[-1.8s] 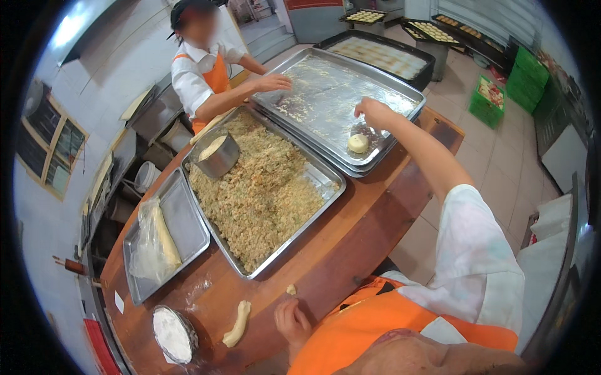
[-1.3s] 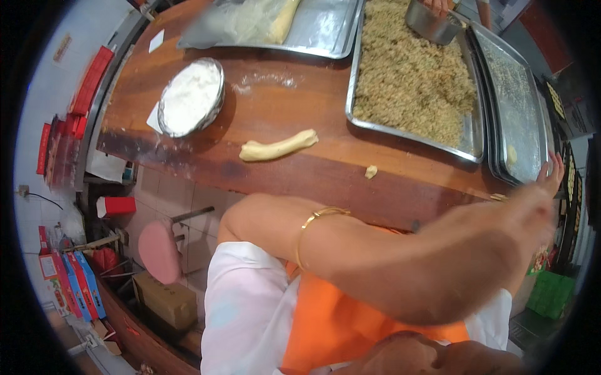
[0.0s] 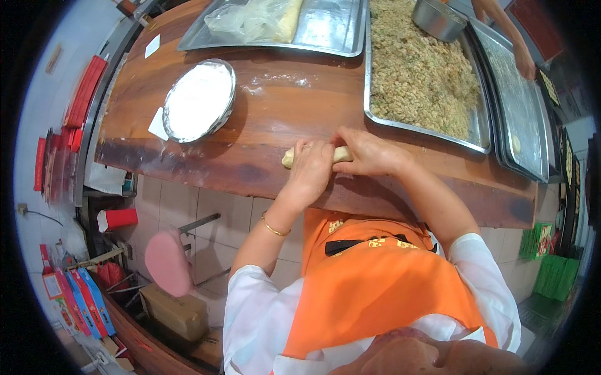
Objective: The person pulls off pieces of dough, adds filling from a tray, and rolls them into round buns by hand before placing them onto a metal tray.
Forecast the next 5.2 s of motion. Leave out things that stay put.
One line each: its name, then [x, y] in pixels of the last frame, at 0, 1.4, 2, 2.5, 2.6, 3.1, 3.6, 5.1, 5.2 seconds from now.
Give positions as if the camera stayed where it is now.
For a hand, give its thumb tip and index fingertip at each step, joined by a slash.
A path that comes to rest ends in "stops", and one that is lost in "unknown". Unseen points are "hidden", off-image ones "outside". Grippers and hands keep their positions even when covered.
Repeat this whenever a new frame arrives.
left hand: [330, 160]/[333, 149] [373, 181]/[371, 172] [414, 176]/[422, 149] [423, 165]/[432, 140] [423, 168]/[436, 150] [415, 188]/[424, 158] [420, 188]/[424, 163] stops
right hand: [339, 164]/[338, 147] [396, 177]/[398, 172] [448, 170]/[446, 163] [459, 174]/[457, 167] [460, 179]/[458, 172] [463, 145]/[468, 132] [446, 111]/[450, 94] [454, 84]/[448, 92] [455, 84]/[448, 93]

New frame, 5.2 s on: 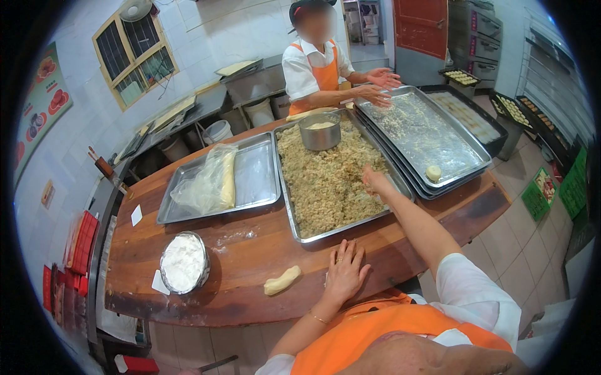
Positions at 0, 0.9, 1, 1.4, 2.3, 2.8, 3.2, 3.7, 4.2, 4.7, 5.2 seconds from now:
pale bun dough piece: [338, 278] [347, 279] [348, 280] [343, 274] [350, 213] [341, 211] [334, 218] [342, 220] [340, 225] [336, 228] [333, 233]
lump of brown filling: hidden [369, 175] [375, 183] [366, 177] [348, 196] [337, 206] [331, 217] [339, 218] [339, 223] [337, 227] [334, 232]
left hand: [368, 266]/[361, 248] [356, 277]/[351, 259] [351, 279]/[347, 263] [343, 273]/[343, 267] [342, 204]/[347, 199] [323, 203]/[332, 199] [322, 209]/[327, 204] [330, 213]/[333, 209] [333, 218]/[335, 212] [336, 227]/[339, 221] [315, 219]/[336, 209]
right hand: [361, 171]/[361, 181] [375, 161]/[363, 166] [378, 160]/[368, 170] [372, 157]/[364, 169] [353, 187]/[352, 173] [355, 183]/[350, 166] [359, 190]/[357, 170] [373, 214]/[374, 191] [358, 230]/[353, 210] [344, 239]/[338, 227] [339, 238]/[334, 224]

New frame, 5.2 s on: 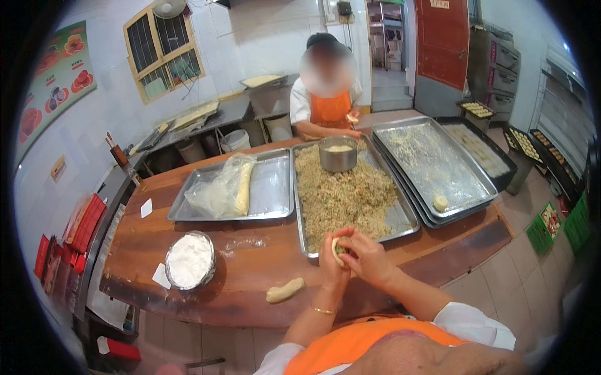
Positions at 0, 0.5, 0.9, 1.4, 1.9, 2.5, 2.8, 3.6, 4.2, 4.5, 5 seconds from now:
pale bun dough piece: [340, 250] [340, 262] [339, 267] [340, 267] [342, 266] [349, 265] [353, 258] [363, 262] [358, 264] stops
left hand: [324, 236]/[344, 228] [326, 243]/[337, 246] [327, 246]/[335, 253] [329, 249]/[337, 253] [335, 254]/[343, 253] [332, 254]/[350, 245] [335, 255]/[355, 248] [345, 260]/[362, 251] [341, 261]/[363, 254] stops
right hand: [345, 255]/[342, 241] [344, 265]/[340, 255] [337, 267]/[332, 248] [341, 270]/[330, 245] [339, 270]/[328, 250] [333, 275]/[332, 254] [341, 257]/[338, 244] [348, 257]/[340, 261] [352, 251]/[332, 251] [355, 253]/[337, 259] [358, 252]/[338, 261]

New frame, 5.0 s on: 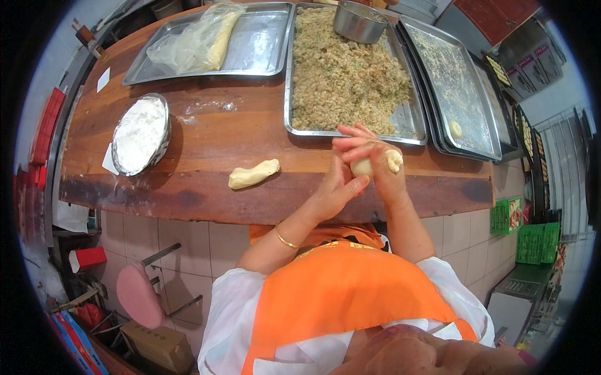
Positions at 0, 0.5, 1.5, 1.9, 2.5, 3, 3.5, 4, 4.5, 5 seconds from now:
pale bun dough piece: [366, 167] [366, 168] [369, 171] [364, 168] [347, 159] [340, 157] [339, 160] [338, 160] [337, 173] [324, 188]
small dough scrap: hidden hidden hidden hidden [376, 148] [371, 150] [364, 156] [361, 161] [357, 170] [367, 171]
left hand: [353, 157]/[372, 159] [358, 166]/[367, 155] [366, 172]/[371, 160] [368, 175]/[369, 158] [335, 149]/[350, 142] [324, 145]/[347, 142] [323, 145]/[346, 150] [328, 144]/[340, 152] [349, 182]/[352, 164] [331, 195]/[334, 178]
right hand: [379, 152]/[340, 152] [389, 145]/[343, 144] [395, 148]/[345, 161] [389, 147]/[343, 155] [365, 153]/[367, 148] [361, 153]/[363, 148] [358, 163]/[359, 155] [359, 164]/[361, 160] [355, 178]/[353, 170] [355, 179]/[352, 169]

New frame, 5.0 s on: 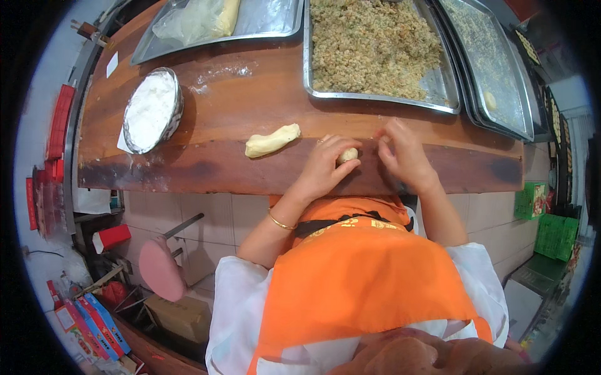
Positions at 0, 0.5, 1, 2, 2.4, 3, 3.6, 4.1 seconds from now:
pale bun dough piece: [347, 156] [340, 156] [333, 156] [336, 141] [379, 136] [505, 111] [501, 108] [501, 108]
left hand: [355, 162]/[359, 145] [364, 129]/[360, 110] [353, 130]/[356, 107] [314, 125]/[340, 126] [351, 117]/[376, 118] [342, 129]/[353, 128] [319, 128]/[327, 126] [273, 158]/[268, 139]
right hand: [382, 146]/[379, 135] [416, 150]/[417, 139] [415, 155]/[415, 147] [387, 155]/[382, 149] [380, 152]/[384, 118] [496, 114]/[501, 101] [505, 106]/[507, 96] [369, 134]/[364, 125]

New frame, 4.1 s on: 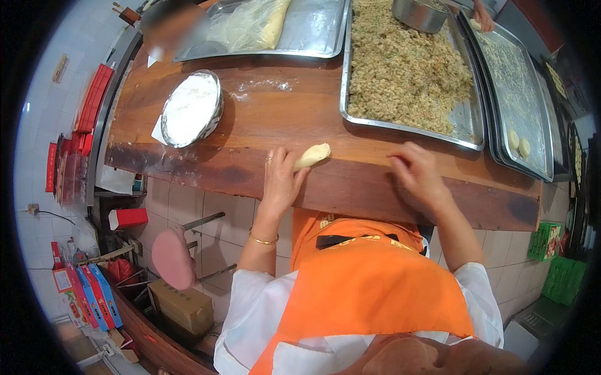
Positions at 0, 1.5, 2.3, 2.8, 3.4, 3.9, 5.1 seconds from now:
pale dough log: [303, 160] [333, 168] [329, 169] [333, 170] [335, 171] [325, 136] [324, 141]
left hand: [304, 171]/[301, 153] [278, 127]/[292, 151] [341, 177]/[344, 172] [338, 177]/[341, 173] [345, 172]/[346, 167] [328, 151]/[342, 128] [387, 154]/[398, 141]
right hand: [396, 162]/[393, 153] [353, 180]/[352, 184] [349, 182]/[352, 175] [351, 181]/[353, 174] [355, 177]/[358, 177] [372, 179]/[374, 176] [412, 158]/[412, 144]

